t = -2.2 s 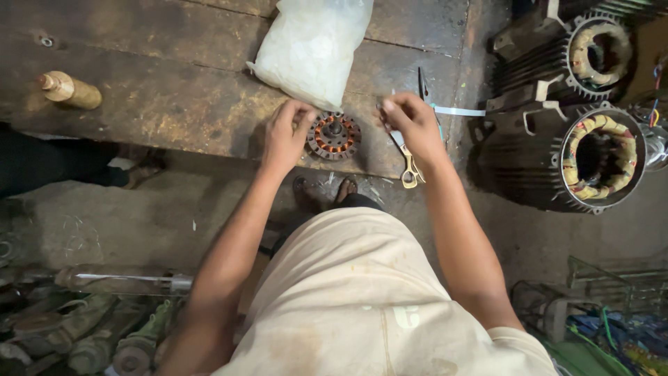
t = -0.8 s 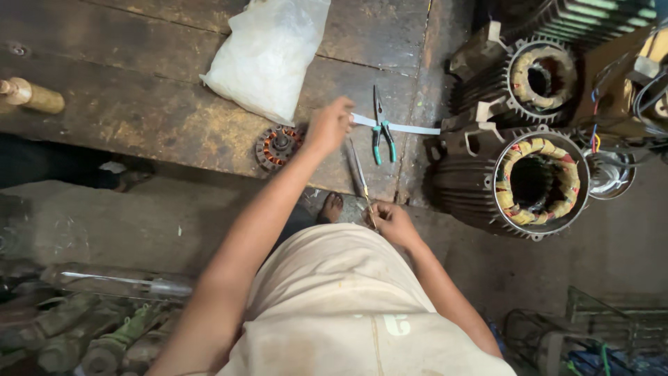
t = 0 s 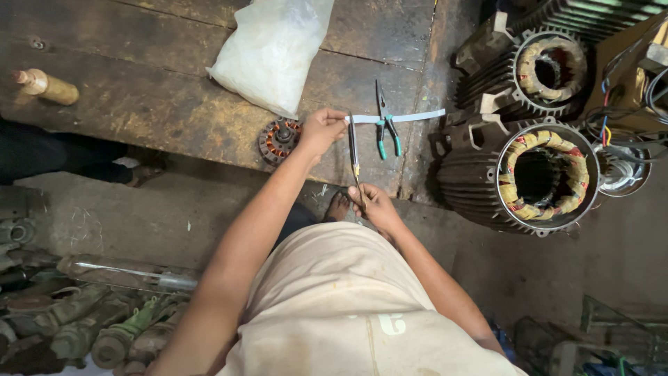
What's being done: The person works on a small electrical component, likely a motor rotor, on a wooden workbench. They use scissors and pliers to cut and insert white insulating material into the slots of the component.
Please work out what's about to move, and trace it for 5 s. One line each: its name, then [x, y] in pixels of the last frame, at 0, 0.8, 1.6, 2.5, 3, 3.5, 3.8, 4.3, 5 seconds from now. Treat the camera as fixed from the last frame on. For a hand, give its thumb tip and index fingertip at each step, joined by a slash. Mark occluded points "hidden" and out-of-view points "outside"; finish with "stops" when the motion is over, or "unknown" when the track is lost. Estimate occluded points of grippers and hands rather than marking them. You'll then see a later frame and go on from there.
gold-handled scissors: [356, 167] [354, 167] [349, 168] [357, 150] stops
small white insulation piece: hidden hidden hidden [309, 170] [294, 155] hidden hidden hidden hidden
left hand: [345, 123]/[345, 117] [343, 118]/[344, 119] [339, 127]/[339, 123] [257, 156]/[260, 152] [272, 165]/[275, 160] [277, 169]/[278, 166] [278, 168]/[280, 163] stops
right hand: [351, 189]/[354, 202] [353, 186]/[354, 199] [345, 188]/[351, 202] [315, 171]/[315, 166] [301, 155]/[304, 152] [295, 160]/[295, 149] [298, 160]/[296, 148] [300, 153]/[303, 148] [299, 159]/[299, 150]

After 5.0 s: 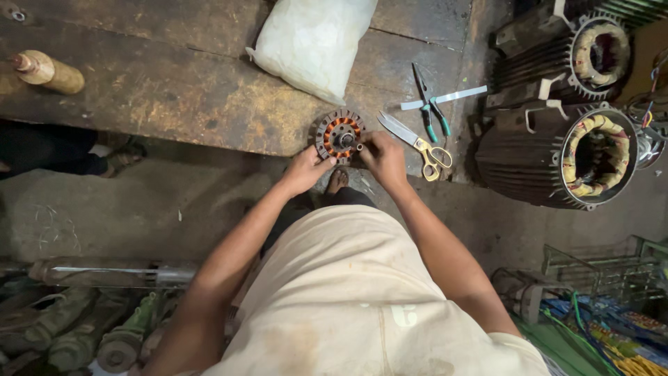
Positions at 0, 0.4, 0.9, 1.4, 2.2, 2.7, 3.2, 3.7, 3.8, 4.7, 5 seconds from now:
small copper-wound rotor: [340, 137] [342, 136] [341, 126] [341, 126] [349, 131] [348, 131] [350, 130] stops
small white insulation piece: hidden hidden [321, 158] [340, 155] [368, 150] hidden hidden hidden hidden hidden hidden
left hand: [335, 159]/[334, 149] [336, 159]/[334, 148] [311, 126]/[339, 140] [328, 142]/[325, 134] [348, 153]/[345, 147] stops
right hand: [363, 150]/[365, 142] [363, 144]/[369, 139] [351, 156]/[355, 143] [406, 139]/[408, 138] [374, 152]/[377, 147] [361, 151]/[366, 146] [360, 150]/[364, 142] [359, 150]/[364, 142] [363, 147]/[368, 142] [366, 164]/[365, 150] [369, 168]/[366, 149]

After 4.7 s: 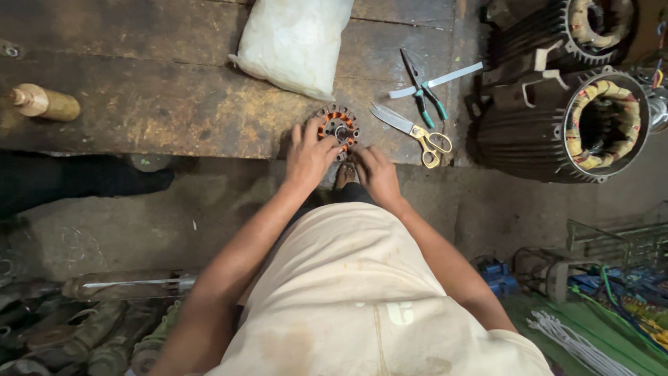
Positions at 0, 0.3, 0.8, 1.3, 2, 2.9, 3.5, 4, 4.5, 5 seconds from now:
left hand: [339, 151]/[335, 144] [340, 151]/[335, 144] [340, 151]/[336, 145] [335, 137]/[331, 131] [409, 203]/[408, 194] [445, 206]/[438, 194] [449, 197]/[442, 187] [452, 201]/[444, 191] [445, 205]/[438, 194] [441, 203]/[435, 192]
right hand: [355, 162]/[353, 149] [360, 166]/[354, 147] [363, 165]/[354, 147] [347, 148]/[351, 132] [285, 290]/[258, 283] [347, 283]/[333, 263] [369, 299]/[347, 298] [363, 300]/[343, 287] [359, 295]/[344, 281] [365, 311]/[349, 296]

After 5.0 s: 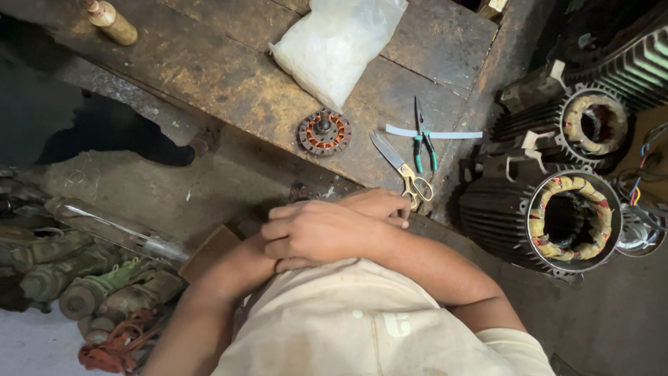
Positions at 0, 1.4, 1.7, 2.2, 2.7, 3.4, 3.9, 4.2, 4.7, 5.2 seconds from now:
small copper-wound rotor: [324, 132] [324, 132] [324, 132] [335, 129] [328, 117] [333, 119] stops
gold-handled scissors: [405, 171] [411, 170] [418, 168] [419, 162] [418, 162] [421, 169] [424, 168] [424, 168] stops
white plastic bag: [336, 47] [351, 26] [339, 22] [303, 24] [303, 24] [290, 38] [270, 29] [267, 35] stops
left hand: [403, 229]/[401, 218] [363, 93]/[370, 67] [320, 78]/[343, 57] [334, 122]/[341, 106] [320, 118]/[338, 115] [347, 56]/[351, 40] [278, 94]/[283, 88] [287, 91]/[286, 87] [293, 75]/[294, 76] [285, 73]/[284, 76]
right hand: [285, 275]/[277, 255] [407, 186]/[410, 177] [413, 184]/[415, 176] stops

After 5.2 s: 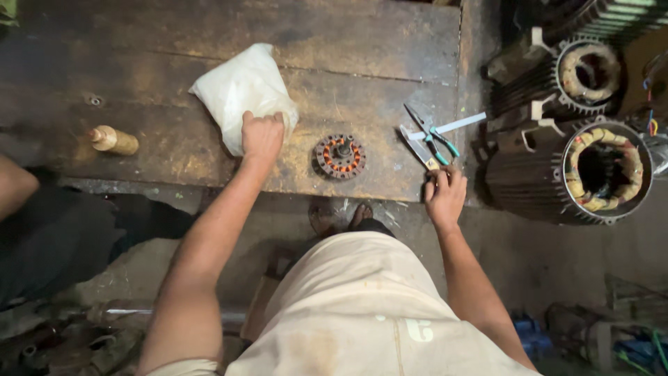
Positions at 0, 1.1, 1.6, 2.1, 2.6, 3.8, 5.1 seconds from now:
small copper-wound rotor: [340, 157] [340, 157] [340, 157] [340, 157] [340, 157] [344, 173] [305, 165]
gold-handled scissors: [431, 164] [433, 165] [433, 165] [433, 168] [419, 180] [411, 202] [427, 179]
white plastic bag: [245, 96] [246, 98] [247, 99] [246, 102] [248, 112] stops
small white insulation piece: hidden hidden hidden hidden [351, 148] [308, 119] [365, 141]
left hand: [274, 124]/[274, 127] [279, 132]/[279, 134] [277, 131]/[278, 132] [273, 124]/[277, 119] [345, 153]/[343, 149] [305, 123]/[309, 124] [367, 146]/[369, 138]
right hand: [431, 182]/[431, 175] [431, 183]/[432, 176] [431, 181]/[431, 174] [435, 194]/[436, 177] [424, 200]/[416, 190] [408, 207]/[415, 199] [418, 204]/[419, 212]

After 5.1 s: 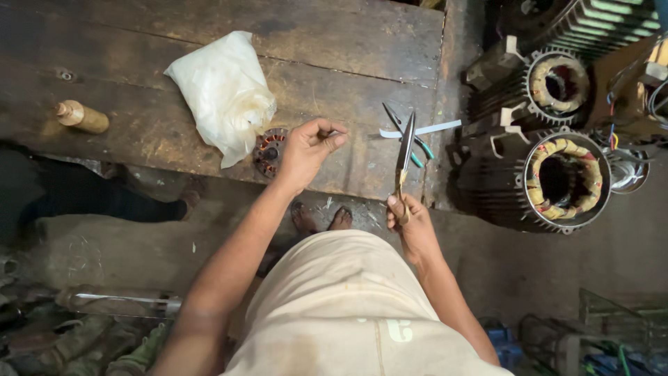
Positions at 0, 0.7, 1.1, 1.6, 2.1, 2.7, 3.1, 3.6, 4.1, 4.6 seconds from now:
gold-handled scissors: [401, 175] [417, 218] [414, 226] [412, 228] [412, 228] [412, 233] [403, 219] [409, 187] [420, 202] [420, 202]
small white insulation piece: [338, 133] [390, 145] [403, 157] [398, 158] [399, 159] [393, 160] [390, 153] [377, 205] [379, 207] [382, 213]
left hand: [341, 138]/[343, 131] [389, 153]/[394, 134] [400, 164]/[401, 143] [395, 168]/[396, 147] [395, 168]/[398, 147] [394, 164]/[391, 149] [391, 160]/[387, 148] [372, 207]/[373, 200] [376, 207]/[377, 199] [379, 212]/[379, 206]
right hand: [391, 200]/[391, 208] [403, 249]/[391, 232] [406, 257]/[389, 240] [395, 257]/[392, 246] [390, 252]/[402, 250] [403, 260]/[393, 246] [385, 242]/[392, 243] [410, 191]/[410, 181] [385, 205]/[391, 199] [390, 220]/[394, 213]

